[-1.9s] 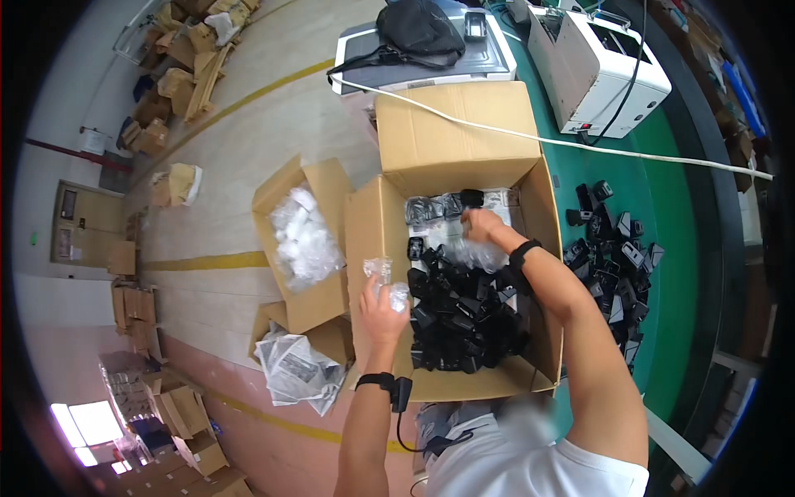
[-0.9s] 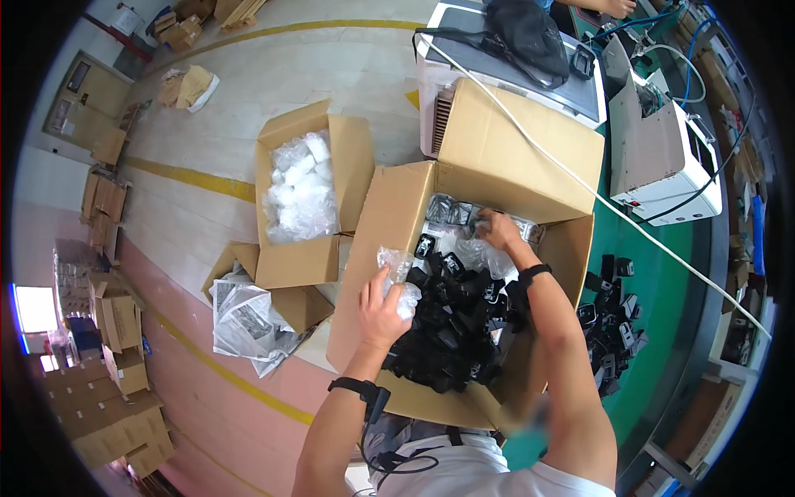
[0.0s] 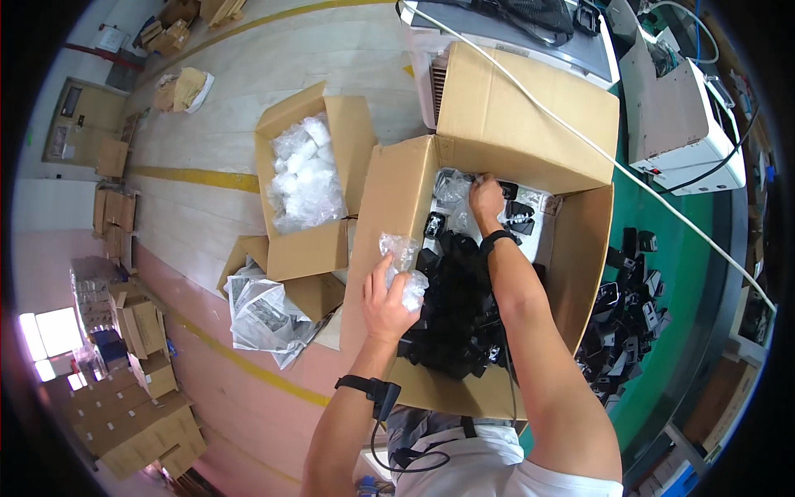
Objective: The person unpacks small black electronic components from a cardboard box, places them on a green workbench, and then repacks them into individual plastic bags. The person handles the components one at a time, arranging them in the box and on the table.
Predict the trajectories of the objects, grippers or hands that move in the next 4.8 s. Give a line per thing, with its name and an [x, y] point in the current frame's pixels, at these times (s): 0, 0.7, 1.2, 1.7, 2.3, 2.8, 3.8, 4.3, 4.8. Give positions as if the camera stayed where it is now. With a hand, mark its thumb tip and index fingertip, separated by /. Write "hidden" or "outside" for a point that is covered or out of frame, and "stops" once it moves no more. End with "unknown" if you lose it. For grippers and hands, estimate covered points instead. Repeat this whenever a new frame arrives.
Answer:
crumpled wad of white plastic bags: [407, 276] [427, 219] [428, 242] [416, 265] [416, 272] [466, 417] [527, 474] outside outside
loose bunch of clear plastic bags: [462, 211] [499, 193] [503, 203] [470, 224] [508, 374] [454, 427] hidden hidden hidden
left hand: [414, 297]/[408, 280] [447, 252]/[438, 238] [437, 275]/[432, 257] [422, 286]/[415, 270] [423, 284]/[417, 261] [494, 400]/[515, 394] [544, 454]/[544, 451] outside outside
right hand: [474, 183]/[483, 179] [494, 177]/[487, 173] [485, 166]/[489, 160] [470, 202]/[480, 198] [522, 352]/[520, 346] [500, 418]/[516, 418] outside outside outside

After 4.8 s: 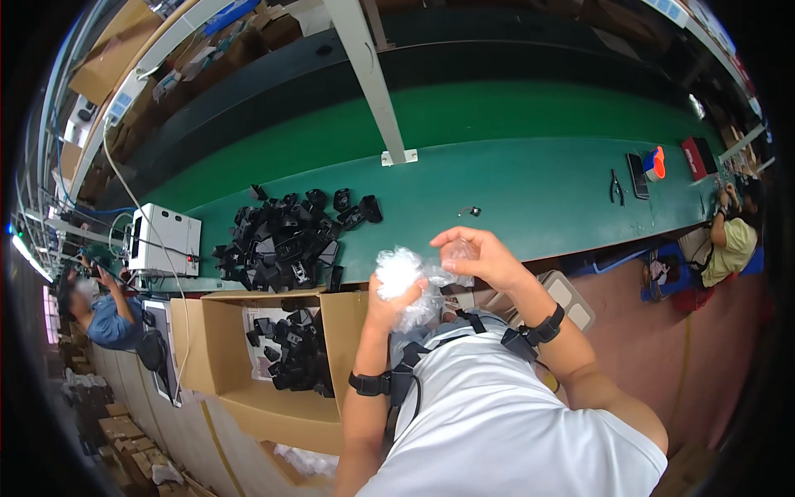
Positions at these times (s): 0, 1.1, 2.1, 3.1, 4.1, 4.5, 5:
crumpled wad of white plastic bags: [405, 283] [383, 276] [421, 267] [432, 264] [407, 254] [398, 254] [393, 242]
small clear plastic bag: [455, 261] [432, 252] [420, 240] [429, 238] [405, 239] [397, 244] [392, 233]
left hand: [423, 282]/[415, 272] [393, 269]/[388, 265] [434, 268]/[429, 245] [442, 276]/[431, 253] [409, 257]/[405, 235] [405, 251]/[404, 244] [399, 253]/[395, 226]
right hand: [445, 263]/[437, 246] [453, 242]/[453, 230] [433, 234]/[433, 234] [440, 232]/[438, 232] [414, 241]/[431, 241] [418, 274]/[411, 260] [415, 248]/[422, 242]

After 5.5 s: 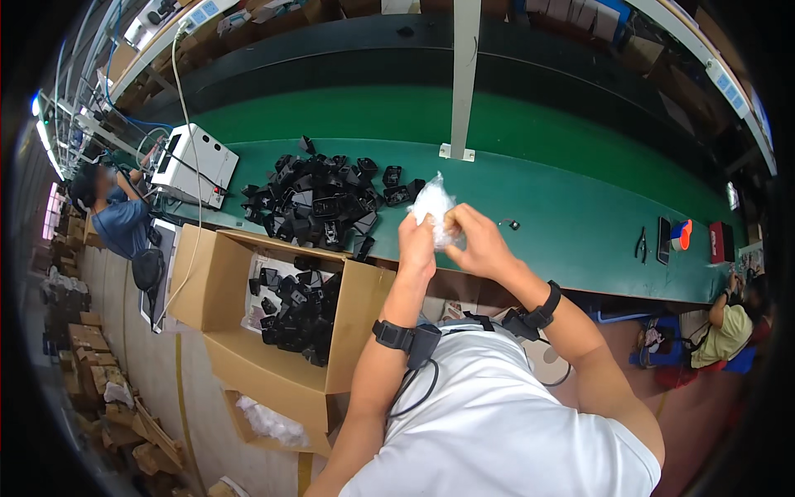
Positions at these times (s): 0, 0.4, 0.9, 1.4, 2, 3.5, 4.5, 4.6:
crumpled wad of white plastic bags: [434, 209] [446, 207] [425, 190] [442, 188] [444, 181] [430, 229] [420, 234] [417, 236]
small clear plastic bag: [434, 205] [446, 203] [425, 189] [442, 186] [444, 181] [431, 230] [422, 234] [419, 236]
left hand: [433, 213]/[436, 203] [451, 234]/[445, 210] [426, 211]/[428, 196] [446, 215]/[436, 208] [446, 226]/[446, 195] [440, 225]/[426, 213] [430, 244]/[412, 219] [427, 243]/[410, 221]
right hand: [450, 243]/[453, 226] [465, 229]/[472, 223] [446, 232]/[440, 223] [464, 206]/[479, 210] [449, 231]/[461, 218] [446, 256]/[458, 255] [438, 237]/[445, 232] [433, 244]/[439, 238]

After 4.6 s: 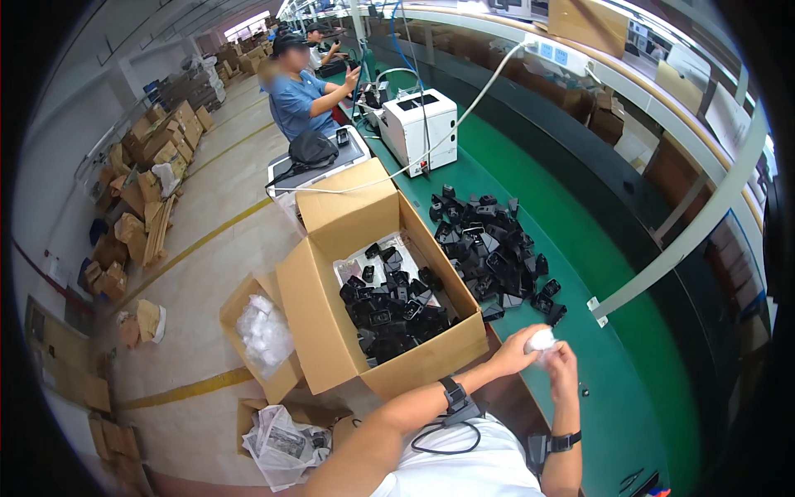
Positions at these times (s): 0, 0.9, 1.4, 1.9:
crumpled wad of white plastic bags: [542, 342] [181, 308] hidden hidden
small clear plastic bag: [543, 343] [184, 306] hidden hidden
left hand: [541, 352]/[546, 328] [199, 313]/[166, 307] [321, 334]/[317, 325] [537, 351]/[548, 343]
right hand: [546, 356]/[554, 356] [531, 362]/[532, 364] [530, 415]/[530, 414] [468, 485]/[466, 489]

